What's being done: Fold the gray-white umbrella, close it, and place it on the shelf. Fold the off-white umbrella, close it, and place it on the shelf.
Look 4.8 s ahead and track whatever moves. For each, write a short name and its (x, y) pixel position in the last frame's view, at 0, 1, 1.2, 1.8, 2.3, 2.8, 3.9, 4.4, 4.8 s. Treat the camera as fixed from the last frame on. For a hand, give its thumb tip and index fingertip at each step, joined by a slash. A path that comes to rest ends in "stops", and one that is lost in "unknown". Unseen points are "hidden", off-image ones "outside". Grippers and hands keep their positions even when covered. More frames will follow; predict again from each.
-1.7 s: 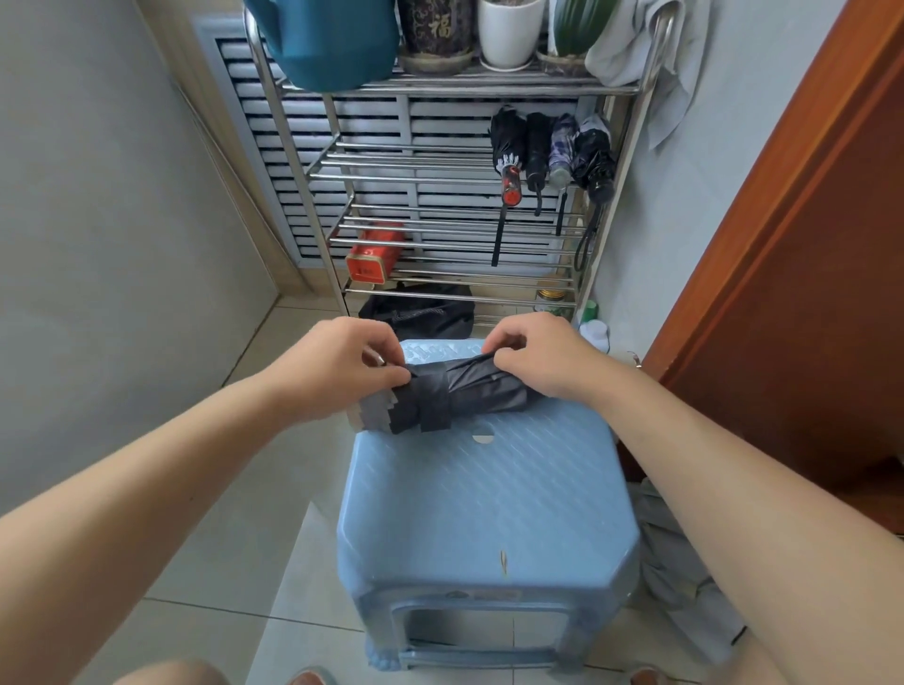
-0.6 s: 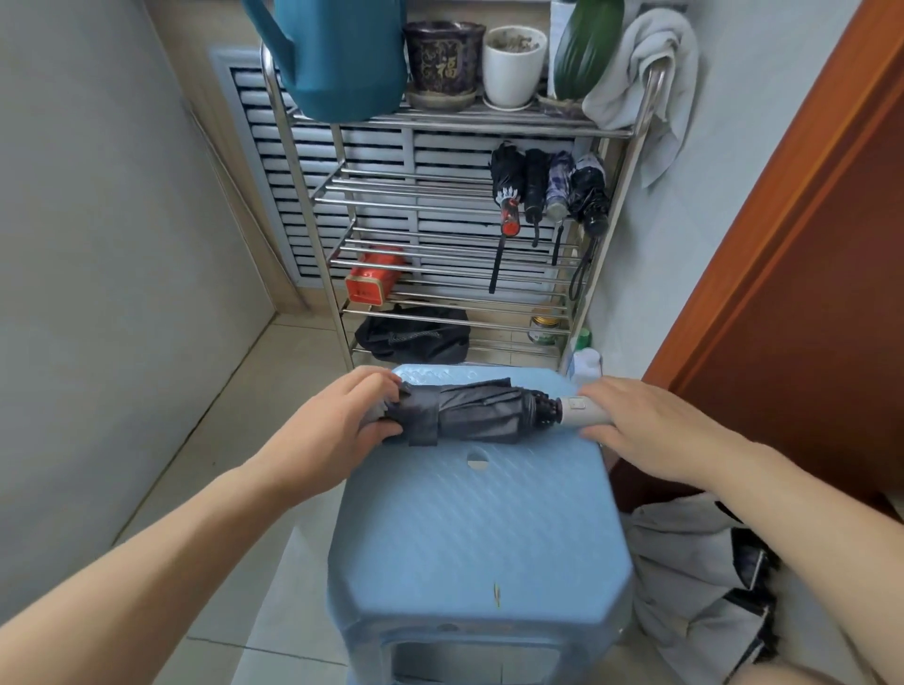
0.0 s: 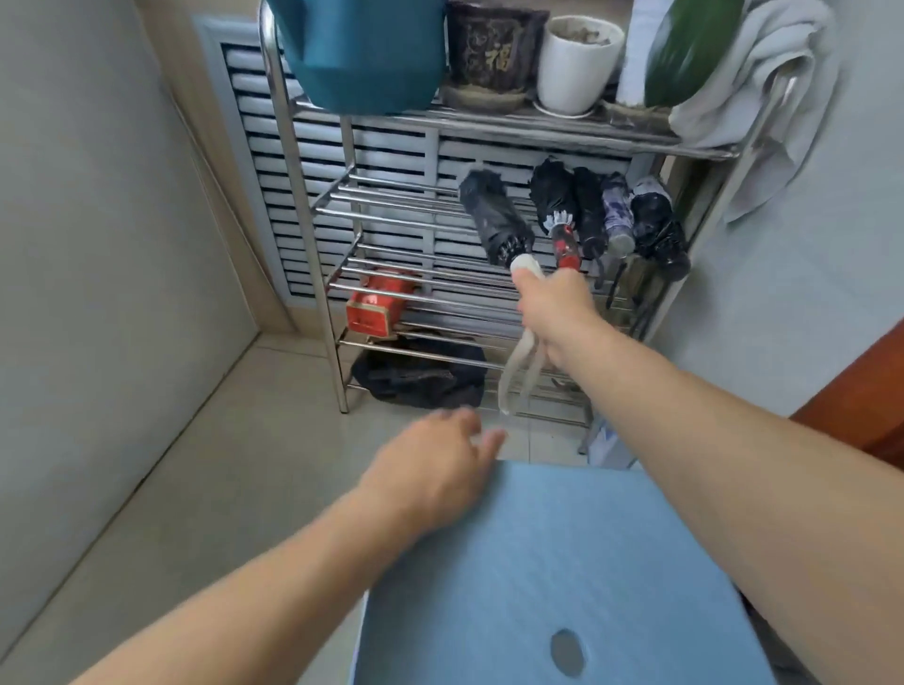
dark gray folded umbrella with white handle: (500, 230) (518, 205) stops
off-white umbrella with black lining: outside outside outside outside hidden outside outside outside (606, 254)
left hand: (497, 421)/(473, 435) (803, 664)/(770, 630) outside outside unknown
right hand: (517, 269)/(522, 292) outside outside outside unknown

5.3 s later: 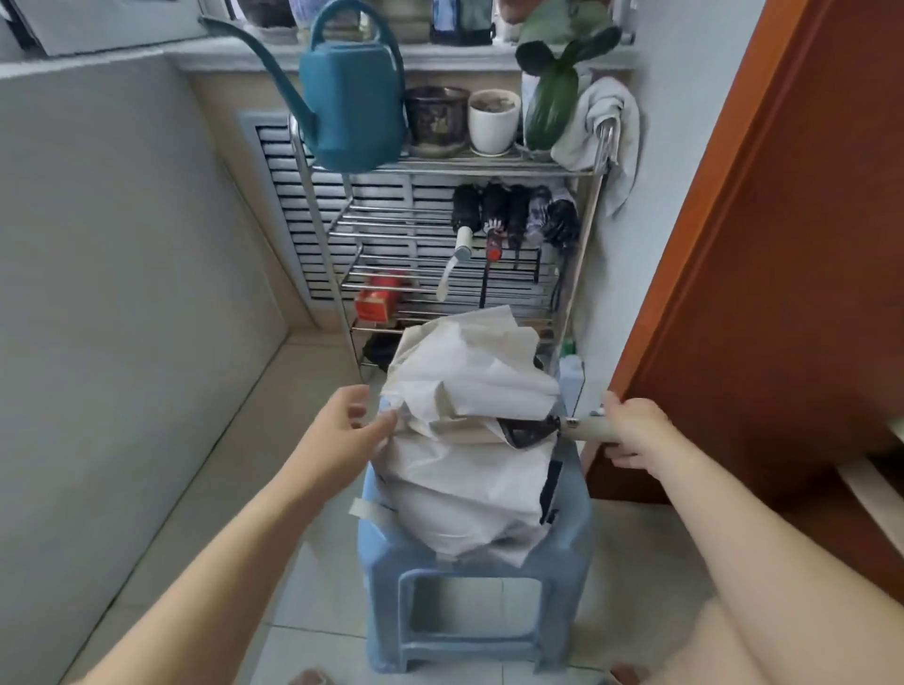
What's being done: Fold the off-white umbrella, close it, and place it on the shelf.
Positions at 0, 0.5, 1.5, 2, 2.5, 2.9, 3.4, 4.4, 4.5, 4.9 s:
left hand: (394, 410)/(378, 393) (419, 402)/(419, 386) (384, 386)/(392, 374) (392, 383)/(392, 369) (394, 475)/(374, 498) (387, 462)/(382, 455) (401, 406)/(397, 378) (393, 409)/(379, 347) (396, 410)/(379, 355) (408, 417)/(399, 382)
right hand: (610, 392)/(608, 419) (580, 322)/(587, 308) (564, 370)/(559, 345) (558, 374)/(559, 336) (542, 479)/(564, 543) (544, 476)/(548, 485) (555, 375)/(557, 346) (571, 369)/(573, 352) stops

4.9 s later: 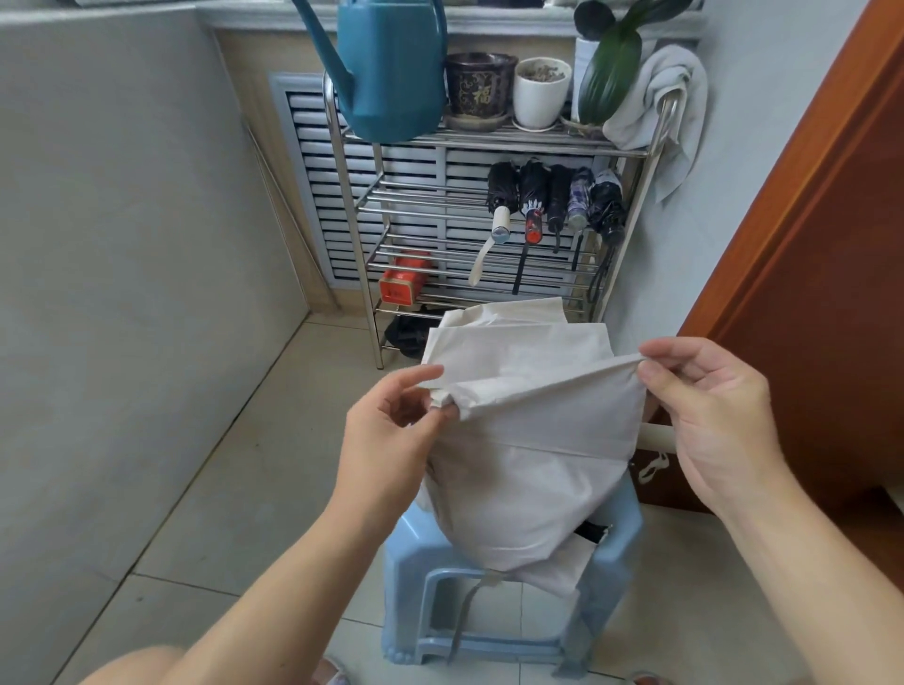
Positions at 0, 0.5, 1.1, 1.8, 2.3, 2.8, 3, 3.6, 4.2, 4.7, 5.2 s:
off-white umbrella with black lining: (525, 438) (522, 436) (518, 436) (529, 434) (527, 435) (529, 434) (525, 432) (524, 424) (516, 419) (524, 423) (518, 416)
left hand: (450, 407)/(443, 368) (410, 368)/(411, 366) (422, 436)/(434, 426) (441, 401)/(431, 350) (457, 421)/(445, 334) (455, 422)/(445, 341) (434, 407)/(448, 372) (405, 357)/(398, 380) (443, 387)/(432, 387) (441, 391)/(425, 414) (435, 387)/(419, 395)
right hand: (636, 366)/(644, 345) (643, 356)/(647, 335) (573, 555)/(599, 593) (642, 327)/(652, 292) (635, 359)/(624, 325) (632, 354)/(628, 316) (611, 419)/(619, 321) (613, 330)/(608, 334) (628, 313)/(626, 327) (632, 422)/(626, 399) (637, 406)/(644, 434)

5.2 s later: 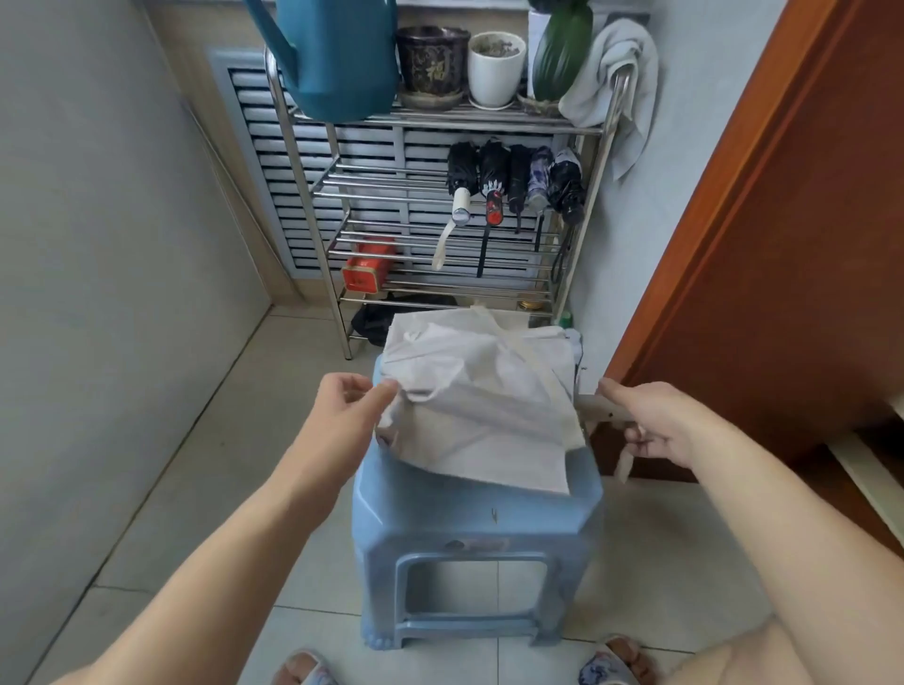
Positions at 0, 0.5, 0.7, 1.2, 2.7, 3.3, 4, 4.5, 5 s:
off-white umbrella with black lining: (480, 398) (476, 415) (475, 416) (481, 414) (480, 404) (483, 385) stops
left hand: (393, 373)/(378, 382) (417, 414)/(389, 395) (411, 412)/(393, 399) (416, 386)/(432, 385) (394, 418)/(395, 416) (393, 346)/(390, 361) (383, 388)/(389, 316) (387, 368)/(392, 351) (389, 345)/(391, 344)
right hand: (597, 382)/(605, 408) (525, 391)/(551, 395) (522, 403)/(559, 415) (568, 375)/(572, 412) (585, 317)/(583, 344) (542, 428)/(558, 437) (548, 384)/(558, 337) (588, 344)/(594, 322) (604, 395)/(595, 379)

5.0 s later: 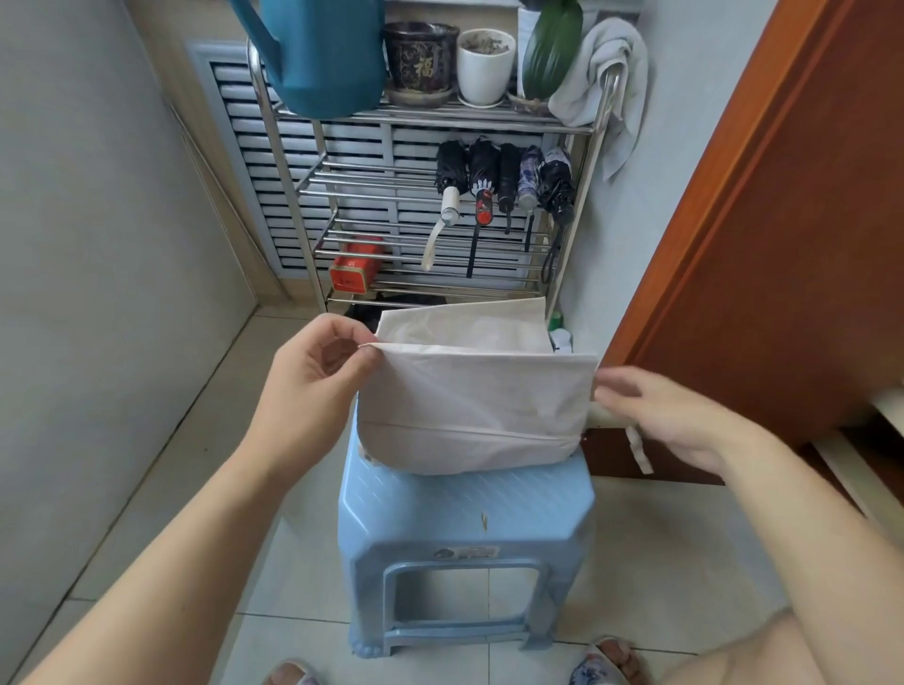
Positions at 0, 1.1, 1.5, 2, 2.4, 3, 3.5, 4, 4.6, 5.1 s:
off-white umbrella with black lining: (473, 395) (467, 470) (465, 468) (464, 470) (467, 462) (466, 479) (471, 467) (465, 469) (463, 470) (456, 473)
left hand: (375, 349)/(377, 348) (368, 418)/(365, 426) (400, 412)/(393, 415) (325, 363)/(332, 372) (345, 380)/(335, 364) (399, 443)/(380, 415) (382, 441)/(386, 341) (360, 421)/(383, 388) (374, 434)/(382, 410) (341, 408)/(321, 343)
right hand: (595, 398)/(586, 382) (528, 497)/(516, 425) (532, 374)/(526, 377) (507, 322)/(503, 313) (514, 311)/(510, 300) (575, 422)/(542, 369) (596, 340)/(598, 313) (567, 363)/(565, 337) (579, 359)/(570, 327) (559, 346)/(552, 321)

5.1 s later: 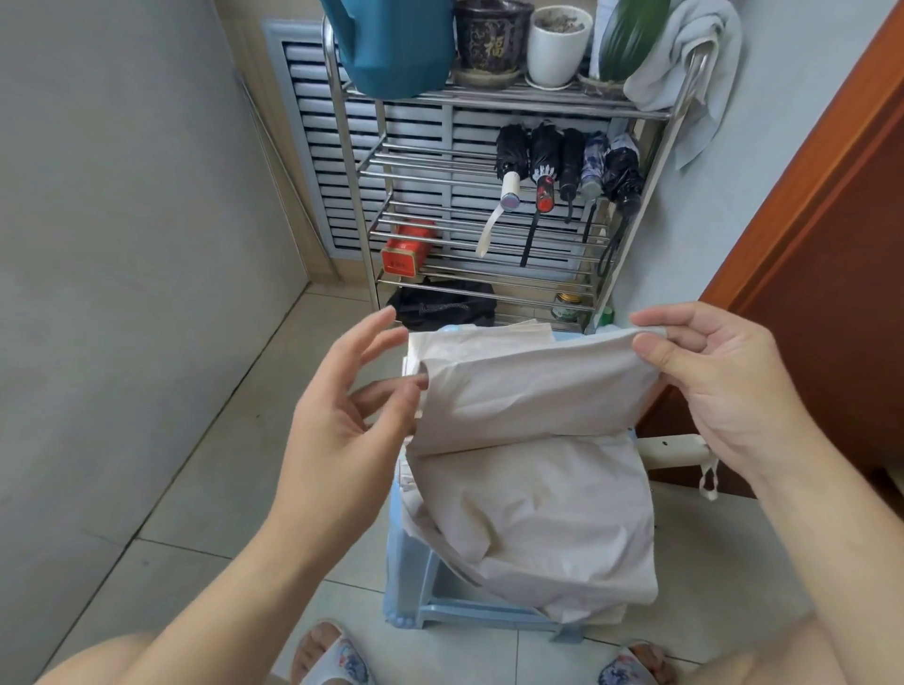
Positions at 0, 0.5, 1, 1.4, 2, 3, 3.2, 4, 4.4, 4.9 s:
off-white umbrella with black lining: (525, 459) (524, 455) (524, 455) (533, 464) (537, 462) (528, 444) (525, 444) (516, 434) (538, 419) (537, 430)
left hand: (414, 384)/(401, 319) (437, 342)/(439, 347) (413, 329)/(403, 336) (436, 414)/(441, 429) (442, 412)/(445, 395) (430, 338)/(421, 347) (431, 341)/(420, 340) (455, 431)/(455, 409) (446, 427)/(464, 324) (438, 445)/(442, 314)
right hand: (641, 339)/(634, 312) (614, 311)/(616, 305) (637, 406)/(637, 427) (647, 497)/(610, 417) (641, 379)/(648, 368) (607, 293)/(603, 290) (647, 361)/(646, 387) (634, 379)/(637, 400) (626, 355)/(618, 295) (623, 365)/(641, 282)

